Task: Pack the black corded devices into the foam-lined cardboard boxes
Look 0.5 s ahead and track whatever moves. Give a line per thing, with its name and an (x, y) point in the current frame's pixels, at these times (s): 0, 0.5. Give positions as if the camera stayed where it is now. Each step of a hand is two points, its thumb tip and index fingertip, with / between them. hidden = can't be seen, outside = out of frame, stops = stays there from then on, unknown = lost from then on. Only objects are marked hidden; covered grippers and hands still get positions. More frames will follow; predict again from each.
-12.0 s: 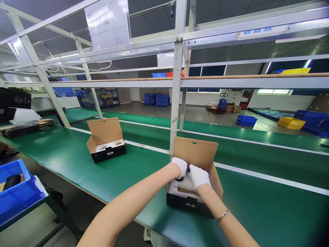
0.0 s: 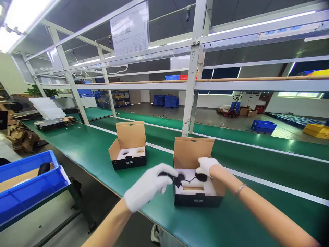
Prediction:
black corded device: (186, 179) (197, 164)
left hand: (169, 181)/(176, 177) (196, 149)/(192, 138)
right hand: (196, 170)/(198, 166) (195, 151)/(191, 149)

